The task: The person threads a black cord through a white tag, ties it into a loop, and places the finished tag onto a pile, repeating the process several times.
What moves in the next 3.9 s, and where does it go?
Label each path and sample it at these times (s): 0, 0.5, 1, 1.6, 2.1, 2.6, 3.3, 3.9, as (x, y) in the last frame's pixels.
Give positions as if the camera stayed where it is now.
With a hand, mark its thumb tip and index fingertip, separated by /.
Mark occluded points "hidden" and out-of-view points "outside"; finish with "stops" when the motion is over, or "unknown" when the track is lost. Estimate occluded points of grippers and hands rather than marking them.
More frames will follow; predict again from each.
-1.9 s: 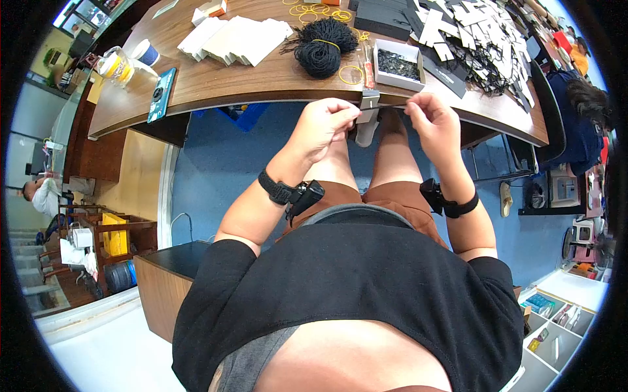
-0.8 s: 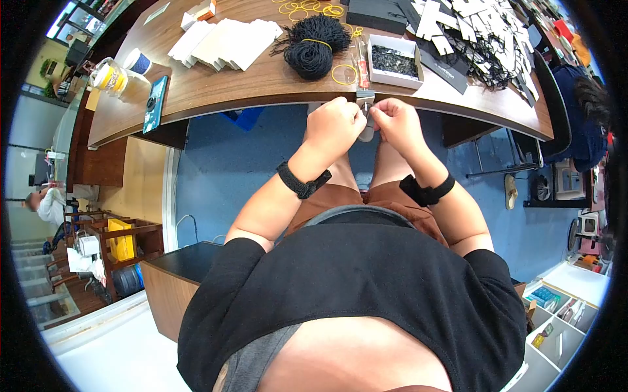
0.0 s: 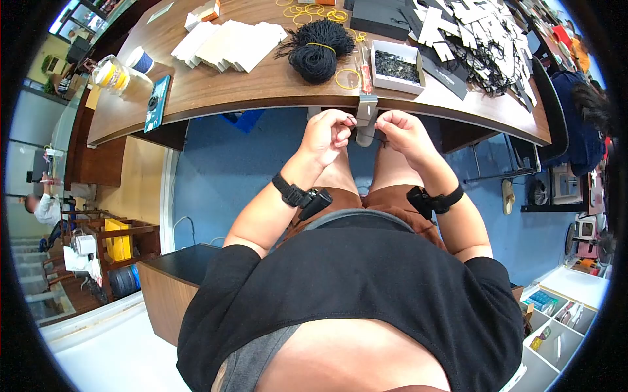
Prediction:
white paper tag: (366, 110) (366, 110) (366, 110) (362, 111) (362, 112) (363, 113) (363, 117) (361, 133)
black cord: (369, 135) (366, 120) (367, 115) (369, 117) (370, 119) (370, 120) (367, 121) (366, 124)
left hand: (344, 116)/(349, 122) (347, 111)/(346, 119) (357, 119)/(360, 118) (368, 124)/(369, 124) (367, 125)/(369, 124) (367, 126)/(370, 126) (364, 128)/(367, 127) (362, 139)/(364, 143)
right hand: (381, 122)/(378, 125) (379, 120)/(377, 124) (379, 115)/(375, 118) (380, 118)/(374, 107) (373, 119)/(375, 110) (376, 116)/(377, 108) (372, 116)/(375, 111) (374, 117)/(374, 117)

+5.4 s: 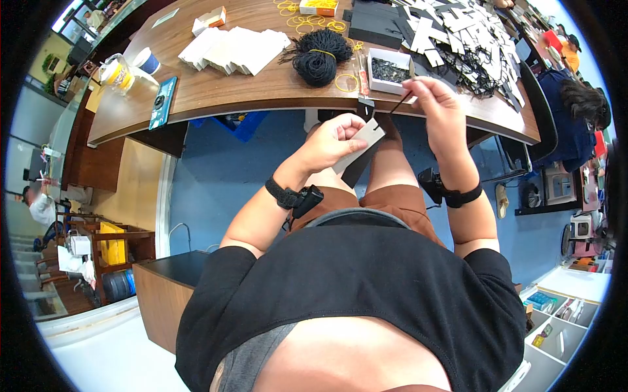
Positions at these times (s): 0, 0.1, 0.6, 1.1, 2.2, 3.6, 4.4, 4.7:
white paper tag: (359, 145) (362, 139) (374, 161) (463, 27) hidden hidden hidden hidden
black cord: (398, 104) (402, 107) (386, 155) hidden hidden hidden hidden hidden
pile of strung tags: (464, 45) (464, 45) (464, 45) (464, 45) (474, 33) (461, 32) stops
white paper tag: hidden hidden hidden hidden hidden (246, 56) (373, 116) (366, 126)
left hand: (366, 143)/(370, 130) (368, 140)/(371, 127) (378, 169)/(383, 144) (351, 115)/(350, 95) (355, 130)/(357, 124) (258, 67)/(255, 62) (345, 139)/(343, 135) (355, 128)/(355, 119)
right hand: (416, 85)/(407, 87) (426, 84)/(414, 84) (387, 164)/(390, 155) (453, 29)/(463, 11) (440, 36)/(432, 20) (394, 142)/(393, 138) (365, 128)/(363, 120) (363, 132)/(365, 137)

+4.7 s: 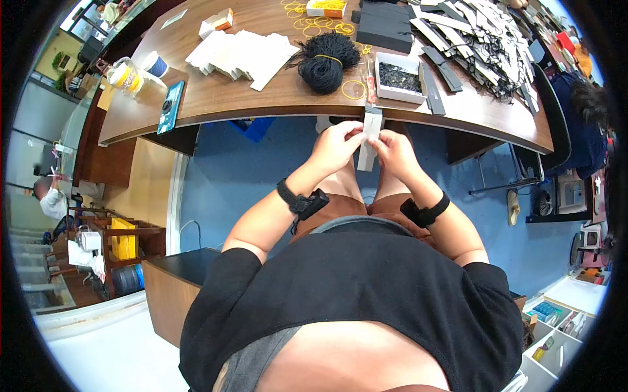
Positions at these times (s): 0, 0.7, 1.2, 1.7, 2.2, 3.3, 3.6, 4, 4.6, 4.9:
black cord: hidden (321, 78) (324, 96) (364, 119) (383, 136) (375, 117) (371, 123) (364, 124) (379, 123) (375, 120)
left hand: (361, 136)/(362, 127) (337, 117)/(337, 118) (319, 98)/(338, 105) (366, 123)/(373, 135) (379, 158)/(382, 165) (368, 119)/(376, 124) (367, 118)/(373, 123) (362, 114)/(368, 119) (373, 124)/(375, 123) (368, 120)/(371, 118)
right hand: (369, 141)/(372, 146) (317, 83)/(323, 76) (333, 113)/(336, 110) (370, 121)/(363, 120) (392, 113)/(377, 116) (377, 125)/(370, 113) (372, 128)/(371, 116) (369, 141)/(389, 128) (390, 118)/(382, 118) (386, 118)/(378, 110)

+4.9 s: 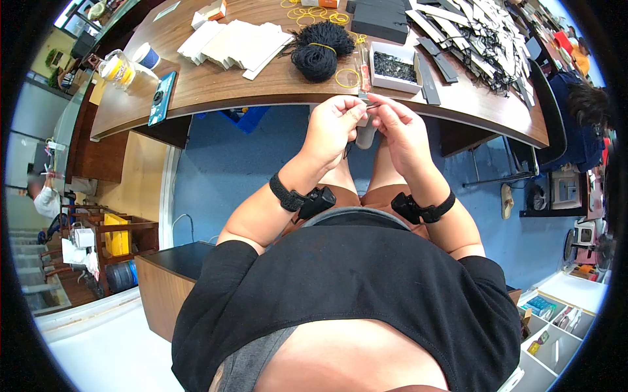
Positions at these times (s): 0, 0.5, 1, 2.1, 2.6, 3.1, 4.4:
black cord: (370, 108) (367, 101) (367, 96) (364, 96) (367, 97) (368, 104) (365, 118)
left hand: (362, 107)/(366, 106) (369, 110)/(371, 107) (362, 99)/(364, 97) (361, 104)/(360, 98) (362, 105)/(361, 100) (360, 107)/(364, 108) (371, 125)/(371, 121)
right hand: (381, 105)/(372, 98) (373, 104)/(374, 102) (404, 71)/(405, 72) (387, 90)/(390, 91) (382, 97)/(384, 98) (369, 110)/(368, 100) (375, 122)/(376, 117)

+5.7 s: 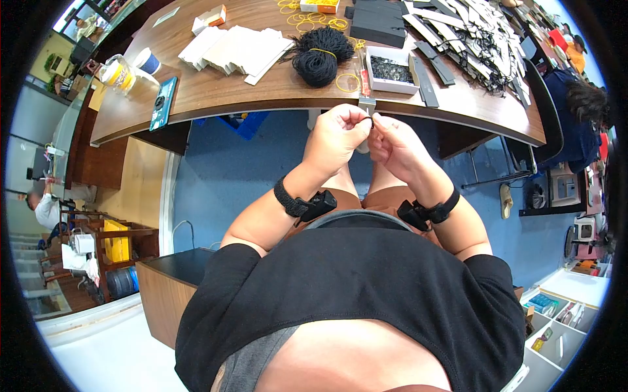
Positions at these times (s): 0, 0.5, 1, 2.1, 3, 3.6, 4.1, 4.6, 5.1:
black cord: (369, 120) (374, 116) (377, 115) (383, 123) (361, 151) (363, 139) (360, 119) stops
right hand: (376, 116)/(377, 134) (376, 122)/(376, 118) (381, 124)/(382, 111) (399, 121)/(393, 118) (365, 131)/(364, 133) (364, 131)/(363, 135) (374, 121)/(372, 111) (374, 117)/(370, 105) (370, 120)/(373, 112)

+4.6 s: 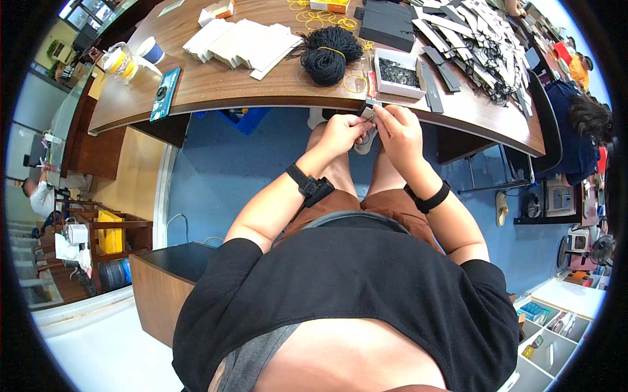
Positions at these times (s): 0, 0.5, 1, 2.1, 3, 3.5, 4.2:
white paper tag: (368, 113) (367, 118) (361, 137) (362, 135) (365, 135) (444, 49) hidden
black cord: (368, 122) (368, 123) (363, 136) (361, 127) (409, 117) (472, 78) hidden
white paper tag: hidden hidden hidden hidden hidden (267, 54) (378, 113)
left hand: (371, 124)/(372, 130) (367, 127)/(371, 128) (362, 142)/(365, 146) (355, 118)/(364, 121) (367, 148)/(368, 129) (294, 67)/(289, 61) (347, 123)/(348, 122)
right hand: (380, 120)/(378, 108) (376, 122)/(380, 114) (370, 135)/(374, 127) (364, 138)/(360, 114) (432, 104)/(419, 107) (471, 69)/(466, 69) (377, 118)/(375, 114)

